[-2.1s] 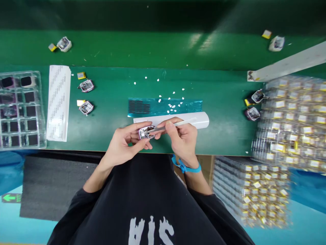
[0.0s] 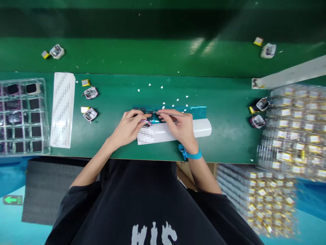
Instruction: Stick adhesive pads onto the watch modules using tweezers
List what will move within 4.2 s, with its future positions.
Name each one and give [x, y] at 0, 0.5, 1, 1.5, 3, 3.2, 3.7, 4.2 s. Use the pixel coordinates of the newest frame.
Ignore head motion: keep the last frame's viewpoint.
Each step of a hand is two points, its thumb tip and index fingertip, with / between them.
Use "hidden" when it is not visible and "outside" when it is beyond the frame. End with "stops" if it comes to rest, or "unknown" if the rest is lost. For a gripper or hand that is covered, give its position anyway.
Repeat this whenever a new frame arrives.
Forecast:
metal tweezers: [166, 114] [184, 115] [166, 144] [163, 149] [180, 145] [171, 146] [173, 134] [162, 142]
purple watch module with yellow battery: [145, 123] [142, 128] [141, 120] [137, 127] [90, 47] stops
purple watch module with yellow battery: [91, 93] [91, 93] [91, 93] [91, 93] [91, 93] [91, 95] [99, 102] [141, 135]
left hand: [144, 122]/[149, 121] [138, 117]/[145, 113] [140, 114]/[139, 116] [140, 121]/[131, 126] [93, 91]/[89, 90] [94, 98]/[90, 93] [98, 97]/[111, 100] [144, 138]/[153, 127]
right hand: [161, 114]/[156, 113] [179, 111]/[174, 104] [158, 137]/[151, 136] [154, 142]/[142, 143] [172, 136]/[169, 135] [163, 136]/[157, 135] [170, 130]/[153, 128] [150, 136]/[147, 136]

